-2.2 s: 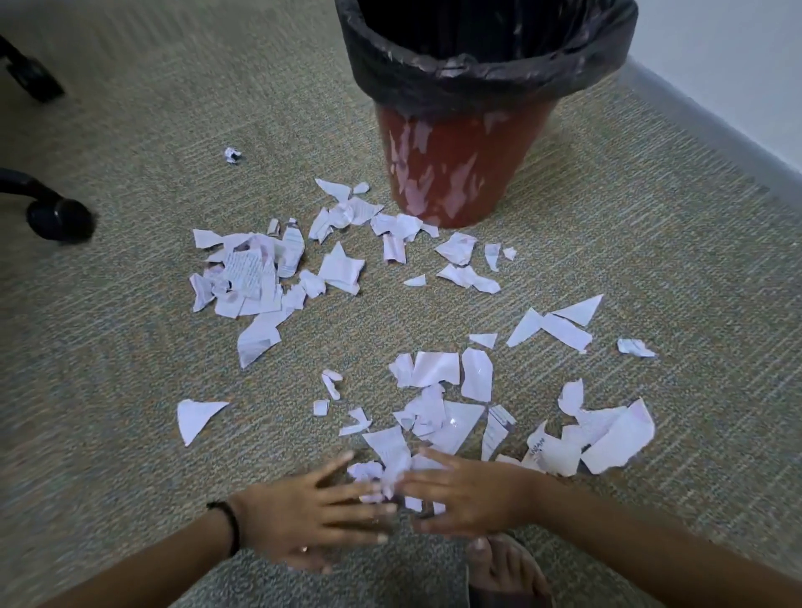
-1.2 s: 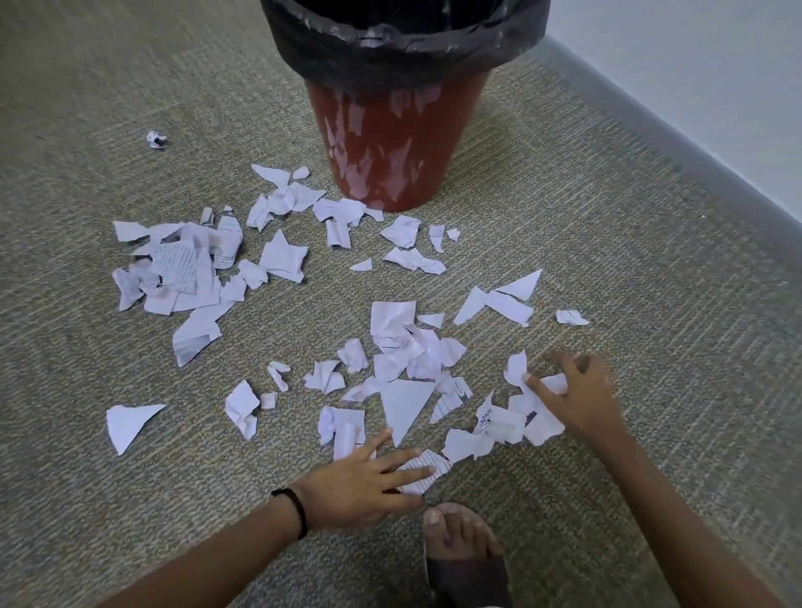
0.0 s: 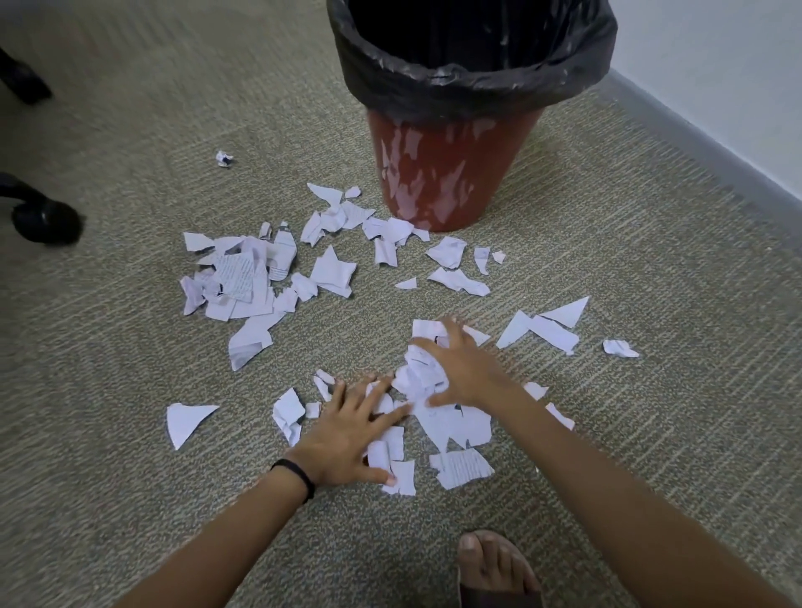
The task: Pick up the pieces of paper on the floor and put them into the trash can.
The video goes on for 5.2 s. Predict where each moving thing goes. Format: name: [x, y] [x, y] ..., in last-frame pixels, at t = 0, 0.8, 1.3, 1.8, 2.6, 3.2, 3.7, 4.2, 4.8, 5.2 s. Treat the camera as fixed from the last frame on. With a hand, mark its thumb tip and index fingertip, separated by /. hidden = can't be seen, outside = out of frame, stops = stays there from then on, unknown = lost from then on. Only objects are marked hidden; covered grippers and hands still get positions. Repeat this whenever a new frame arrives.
handful of torn white paper: [373, 407] [371, 367] [435, 58] hidden hidden hidden hidden hidden hidden hidden
handful of torn white paper: [426, 374] [467, 351] [538, 16] hidden hidden hidden hidden hidden hidden hidden
bunch of white paper scraps: hidden hidden [447, 405] [447, 405] [447, 405] [451, 413] [453, 405] [451, 404] [452, 420] [424, 454]
bunch of white paper scraps: hidden [543, 431] [543, 431] [543, 431] [543, 431] [536, 438] [610, 343] [576, 325] [489, 325] [432, 360]
left hand: [400, 474]/[407, 398] [392, 349]/[402, 348] [435, 19]/[456, 24] outside [446, 497]/[494, 470] [446, 508]/[482, 474] [463, 455]/[476, 425] [450, 451]/[477, 404] [453, 481]/[481, 424] [417, 496]/[441, 477]
right hand: [427, 400]/[413, 335] [444, 347]/[449, 319] [526, 15]/outside outside [525, 451]/[527, 375] [521, 439]/[517, 424] [589, 347]/[600, 343] [562, 333]/[570, 324] [471, 333]/[476, 297] [430, 379]/[415, 338]

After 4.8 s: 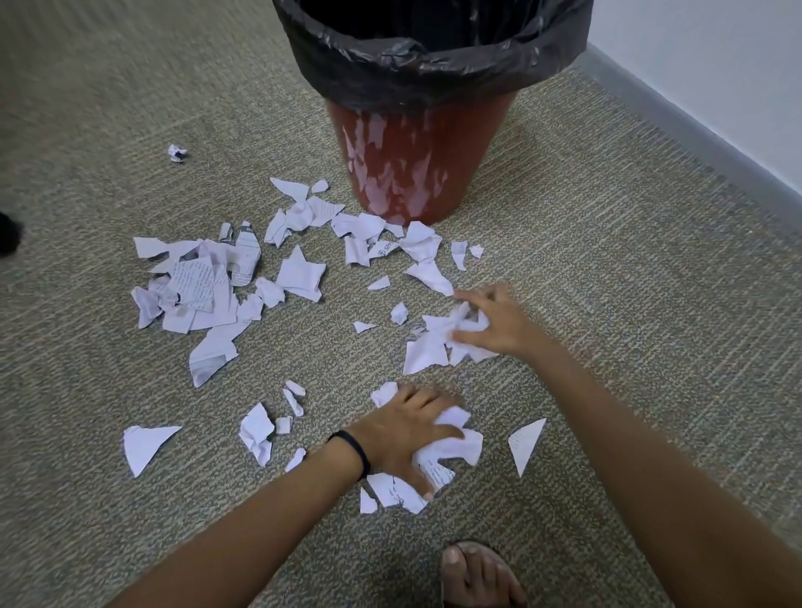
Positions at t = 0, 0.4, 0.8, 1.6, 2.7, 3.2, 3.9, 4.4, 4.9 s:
bunch of white paper scraps: [426, 439] [397, 478] [372, 484] [362, 48] hidden hidden hidden hidden hidden
bunch of white paper scraps: [464, 332] [403, 374] [416, 403] outside hidden hidden hidden hidden hidden
small bunch of white paper scraps: hidden hidden hidden [404, 492] [418, 483] [415, 482] [406, 442] [375, 311] outside
small bunch of white paper scraps: [525, 443] [525, 443] [525, 443] [525, 443] [525, 443] [506, 447] [446, 406] [444, 375] [465, 8]
left hand: [434, 493]/[462, 431] [397, 510]/[421, 489] [381, 462]/[395, 466] [357, 22]/[385, 22] [409, 485]/[435, 443] [407, 467]/[404, 454] [392, 428]/[405, 424] [355, 307]/[365, 295] outside
right hand: [449, 335]/[453, 296] [408, 386]/[390, 343] [417, 404]/[405, 367] outside [522, 439]/[521, 407] [506, 445]/[507, 439] [440, 419]/[440, 411] [441, 363]/[437, 357] outside

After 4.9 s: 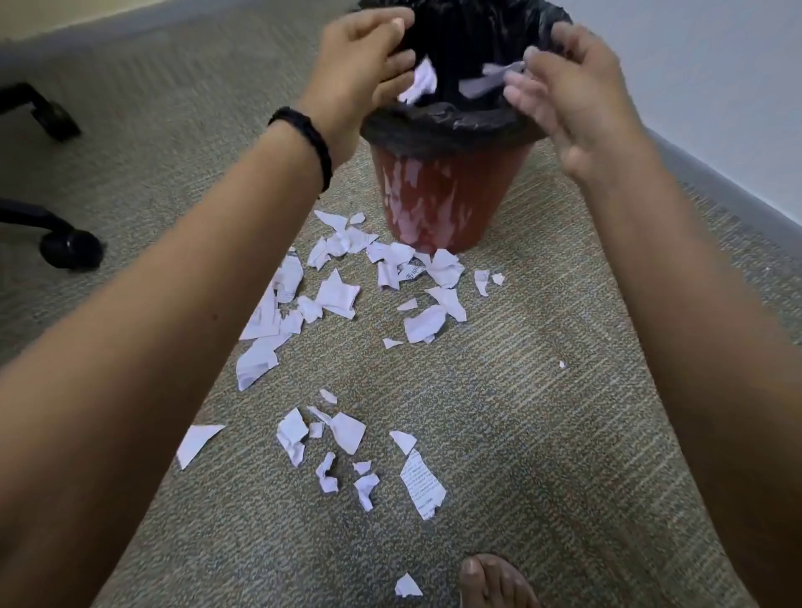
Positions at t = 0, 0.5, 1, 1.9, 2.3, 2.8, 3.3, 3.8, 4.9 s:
wad of torn white paper: hidden [443, 268] [443, 268] [443, 268] [443, 268] [443, 268] [442, 266] [377, 276] [386, 120]
left hand: [398, 34]/[416, 30] [355, 387]/[370, 372] [360, 536]/[398, 506] [261, 453]/[193, 421] [350, 452]/[309, 379] [301, 410]/[328, 371] [285, 406]/[222, 370] [283, 406]/[227, 372] [263, 445]/[246, 443]
right hand: [527, 62]/[545, 42] [376, 461]/[362, 457] [430, 455]/[408, 444] [436, 414]/[462, 362] [364, 389]/[376, 333] [508, 336]/[509, 318] [426, 287]/[441, 251] [377, 308]/[352, 278] [349, 89]/[342, 61]

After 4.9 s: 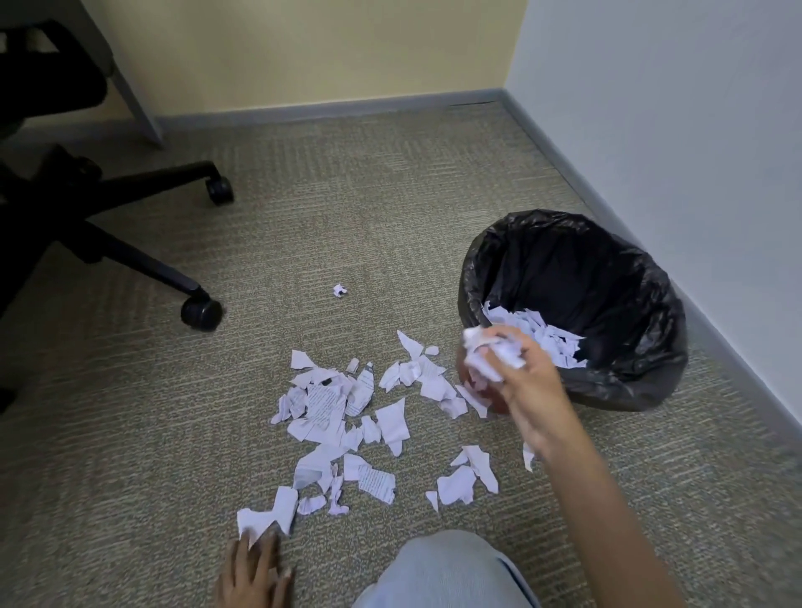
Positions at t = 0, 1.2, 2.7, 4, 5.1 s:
wad of torn white paper: [493, 352] [527, 317] [527, 317] hidden hidden
bunch of printed paper scraps: [321, 402] [321, 402] [392, 353] hidden hidden
large handful of torn white paper: hidden hidden hidden [353, 386] [311, 358]
left hand: [296, 550]/[279, 533] [273, 549]/[254, 525] [392, 370]/[398, 364] [269, 477]/[244, 420] [266, 478]/[243, 418]
right hand: [475, 353]/[476, 336] [550, 331]/[547, 350] [564, 333]/[563, 362] [489, 293]/[480, 283] [287, 346]/[289, 338]

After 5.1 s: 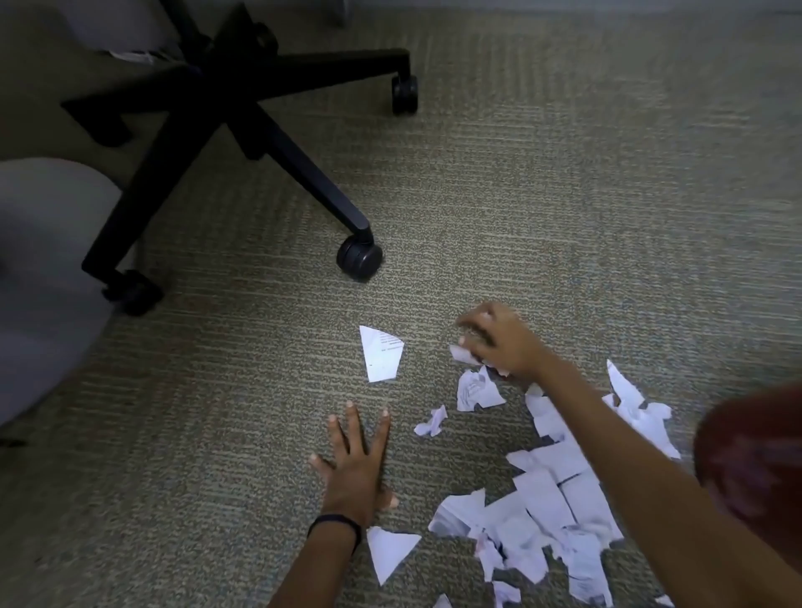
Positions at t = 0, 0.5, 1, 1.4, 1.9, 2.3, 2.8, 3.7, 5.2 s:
large handful of torn white paper: [489, 370] [565, 420] [597, 491] [622, 513] outside outside outside hidden hidden
handful of white paper scraps: [516, 516] [516, 516] [516, 516] [516, 516] [516, 516] [537, 519] [547, 521] outside hidden
left hand: [394, 498]/[383, 411] [398, 492]/[384, 410] [396, 378]/[401, 339] [398, 393]/[401, 376] [489, 442]/[480, 403] [574, 558]/[539, 452] [562, 543]/[584, 516] outside outside/[510, 515]
right hand: [459, 340]/[458, 325] [537, 439]/[540, 415] [634, 558]/[605, 512] [636, 519]/[617, 489] outside outside outside outside [591, 547]/[545, 466]

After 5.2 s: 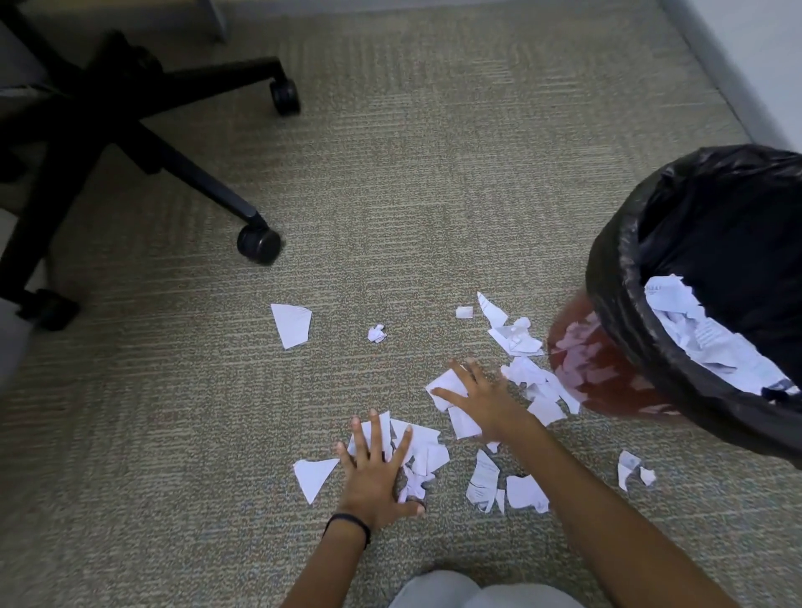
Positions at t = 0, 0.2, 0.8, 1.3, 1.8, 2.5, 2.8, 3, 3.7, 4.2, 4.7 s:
few white paper scraps: [407, 451] [407, 451] [407, 438] [661, 270] hidden hidden hidden hidden hidden hidden hidden
handful of white paper scraps: [456, 399] [464, 409] [495, 431] [747, 327] hidden hidden hidden hidden hidden hidden hidden
few white paper scraps: hidden hidden hidden hidden hidden [424, 444] [427, 443] [429, 453] [442, 432] [691, 236] hidden
handful of white paper scraps: [524, 493] [524, 493] [524, 493] [524, 493] [524, 493] [524, 493] [524, 493] [503, 492] [490, 477] outside hidden
left hand: [425, 506]/[405, 423] [431, 498]/[412, 424] [413, 463]/[429, 456] [644, 275]/[663, 258] [661, 325]/[708, 289] [492, 512]/[510, 451] [427, 550]/[463, 488] [437, 531]/[454, 481] [445, 430]/[458, 422] [692, 258]/[716, 225] [476, 349]/[477, 308]
right hand: [477, 436]/[434, 383] [490, 421]/[452, 398] [524, 445]/[494, 432] [754, 340]/[744, 308] outside [612, 490]/[632, 466] [550, 481]/[570, 446] [487, 513]/[505, 446] [507, 483]/[491, 476] [765, 384]/[788, 344] [768, 374]/[749, 338]

